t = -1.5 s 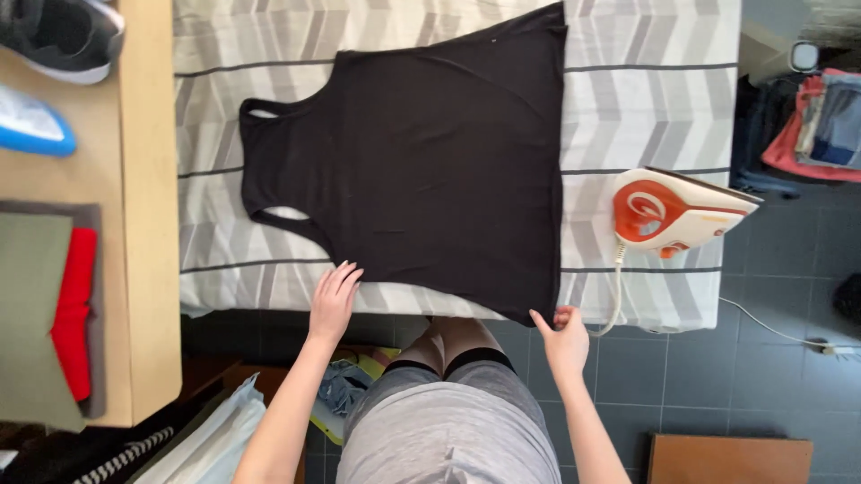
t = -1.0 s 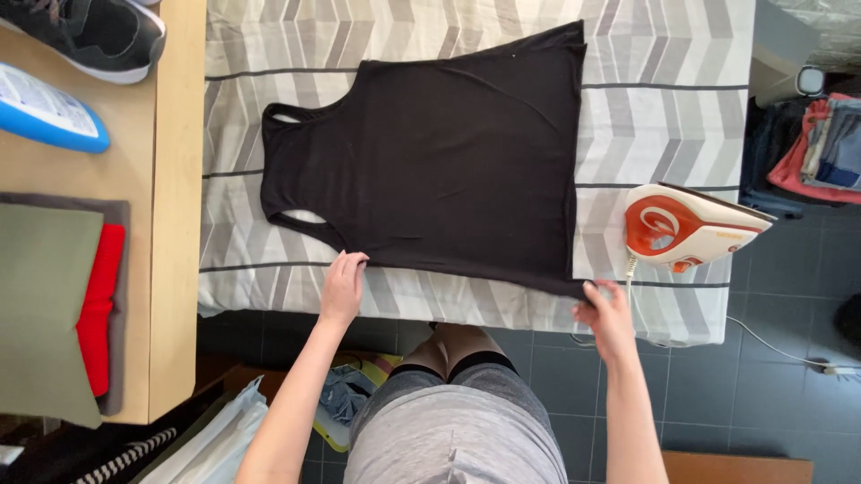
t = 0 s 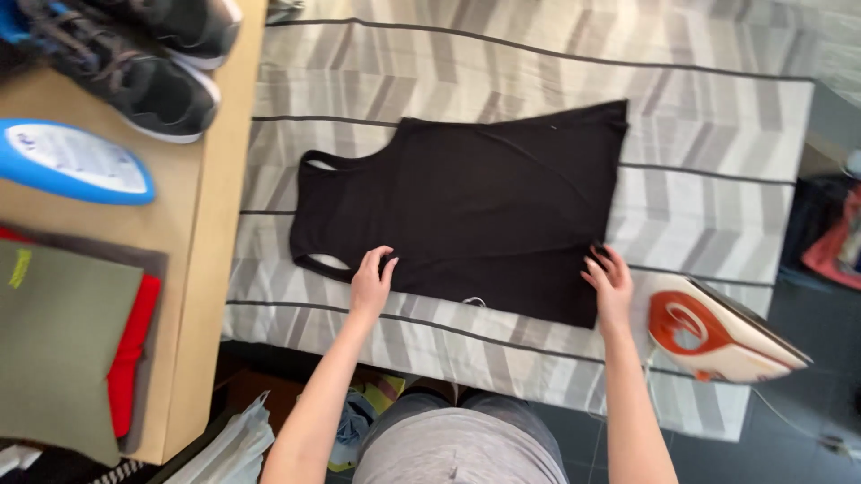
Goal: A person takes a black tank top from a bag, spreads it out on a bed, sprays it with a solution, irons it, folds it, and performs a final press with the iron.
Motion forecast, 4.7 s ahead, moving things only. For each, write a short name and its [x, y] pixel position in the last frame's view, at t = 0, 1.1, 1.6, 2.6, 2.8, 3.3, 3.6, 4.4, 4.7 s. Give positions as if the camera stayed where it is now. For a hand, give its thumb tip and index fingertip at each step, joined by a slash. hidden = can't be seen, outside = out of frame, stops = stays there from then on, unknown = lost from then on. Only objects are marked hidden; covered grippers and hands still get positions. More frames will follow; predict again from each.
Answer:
black tank top: [474, 212] [461, 211] [461, 216] [454, 220] [446, 224] [450, 229] [461, 229] [447, 224] [447, 224]
left hand: [395, 259]/[390, 249] [395, 238]/[381, 212] [427, 139]/[419, 113] [395, 170]/[399, 160] [397, 193]/[399, 182] [393, 212]/[398, 199] [370, 190]/[381, 156] [449, 219]/[445, 183] [413, 211]/[405, 177]
right hand: [591, 262]/[604, 246] [584, 238]/[607, 219] [606, 136]/[612, 105] [610, 184]/[617, 175] [594, 241]/[598, 230] [597, 278]/[595, 268] [577, 256]/[586, 237] [511, 209]/[529, 181] [575, 223]/[603, 202]

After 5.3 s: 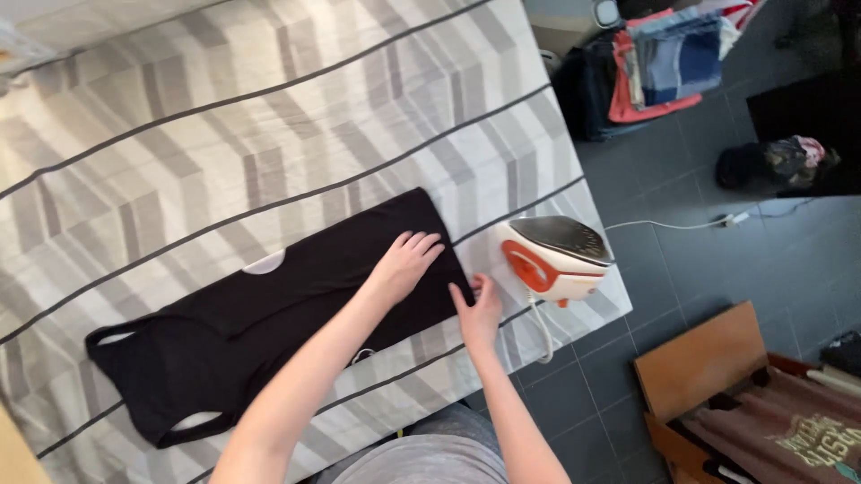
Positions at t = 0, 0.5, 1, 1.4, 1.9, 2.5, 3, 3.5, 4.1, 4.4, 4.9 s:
black tank top: [285, 316] [292, 319] [273, 328] [220, 369] [208, 368] [208, 365] [212, 367] [262, 379] [363, 323] stops
left hand: [427, 259]/[437, 247] [438, 236]/[439, 240] [378, 279]/[391, 259] [214, 306]/[215, 320] [88, 382]/[100, 385] [249, 295]/[253, 271] [234, 311]/[233, 292] [259, 333]/[259, 292] [424, 276]/[421, 248] [359, 306]/[344, 278] [379, 345]/[361, 317]
right hand: [450, 286]/[475, 277] [436, 280]/[464, 278] [395, 304]/[401, 306] [230, 390]/[242, 385] [123, 455]/[132, 441] [282, 359]/[304, 337] [273, 390]/[278, 377] [314, 434]/[308, 410] [443, 329]/[449, 307] [375, 306]/[371, 274] [386, 353]/[383, 317]

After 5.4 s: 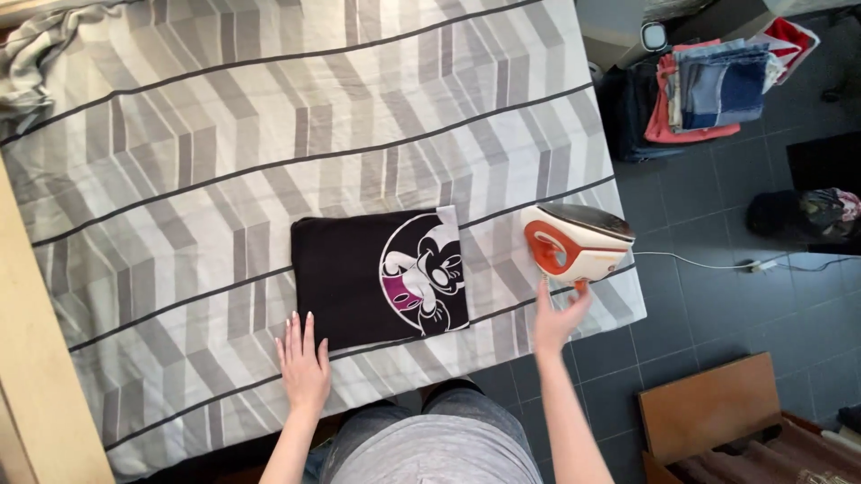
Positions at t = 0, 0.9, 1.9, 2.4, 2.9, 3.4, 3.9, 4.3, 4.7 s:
white and orange steam iron: [576, 243] [347, 327] [354, 328] [330, 265] [363, 252] [548, 221] [580, 240] [562, 276] [565, 278]
left hand: [325, 341]/[309, 316] [263, 343]/[247, 320] [300, 334]/[289, 306] [301, 341]/[288, 313] [299, 342]/[291, 314] [350, 314]/[332, 285] [353, 309]/[335, 282] [429, 257]/[443, 241] [449, 230]/[455, 223]
right hand: [541, 284]/[578, 278] [333, 329]/[354, 286] [334, 332]/[357, 292] [300, 261]/[322, 225] [347, 241]/[369, 206] [546, 232]/[582, 219] [563, 257]/[613, 256] [531, 305]/[565, 298] [449, 324]/[472, 319]

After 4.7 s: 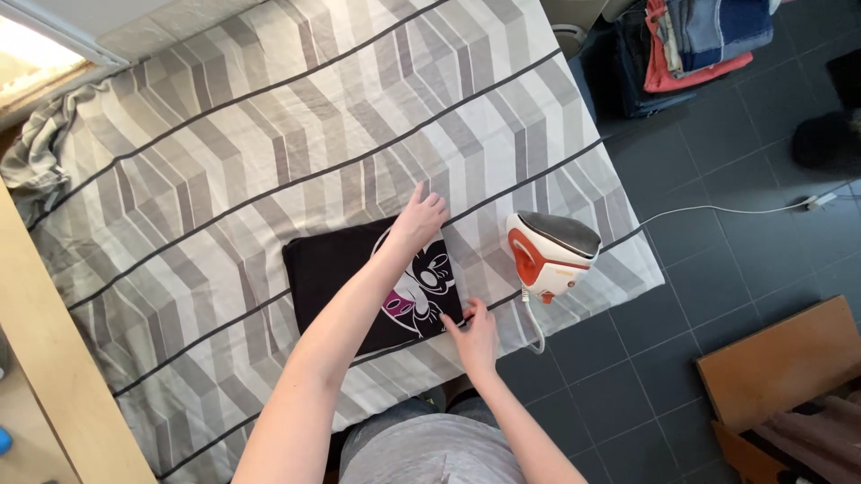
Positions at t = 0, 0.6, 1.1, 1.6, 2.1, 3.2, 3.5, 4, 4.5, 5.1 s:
black tank top: [370, 286] [377, 222] [379, 260] [383, 266] stops
white and orange steam iron: [552, 251] [552, 251] [552, 251] [552, 251] [465, 259] [490, 236] [456, 241] [398, 266] [413, 249] [477, 196]
left hand: [433, 224]/[438, 215] [318, 149]/[320, 141] [327, 346]/[324, 349] [358, 353]/[345, 333] [409, 330]/[367, 301] [410, 329]/[370, 299] [408, 337]/[370, 305] [393, 366]/[363, 332] [378, 344]/[354, 317] [385, 331]/[354, 302]
right hand: [443, 317]/[467, 308] [446, 228]/[451, 222] [450, 319]/[434, 318] [501, 296]/[537, 285] [439, 288]/[471, 259] [453, 266]/[483, 246] [424, 258]/[450, 239] [367, 289]/[393, 269] [375, 270]/[405, 248] [452, 195]/[482, 200]

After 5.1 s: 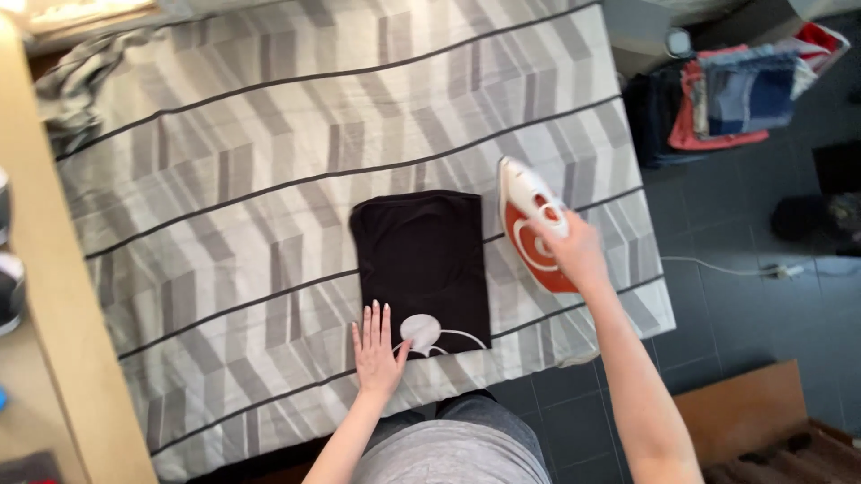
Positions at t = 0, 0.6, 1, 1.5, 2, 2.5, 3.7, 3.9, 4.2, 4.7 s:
black tank top: [422, 274] [422, 274] [422, 274] [424, 277] [428, 277] [389, 346] outside outside outside outside
white and orange steam iron: [538, 226] [624, 217] [605, 243] [610, 247] [610, 247] [610, 247] hidden hidden hidden hidden
left hand: [413, 340]/[388, 307] [427, 331]/[407, 297] [427, 330]/[408, 297] [373, 295]/[356, 296] [398, 291]/[387, 290] [316, 339]/[326, 324] outside outside outside outside
right hand: [523, 222]/[548, 232] [624, 239]/[639, 231] [587, 267]/[599, 256] [479, 315]/[495, 303] [458, 294]/[466, 283] [423, 324]/[420, 277] outside outside outside outside

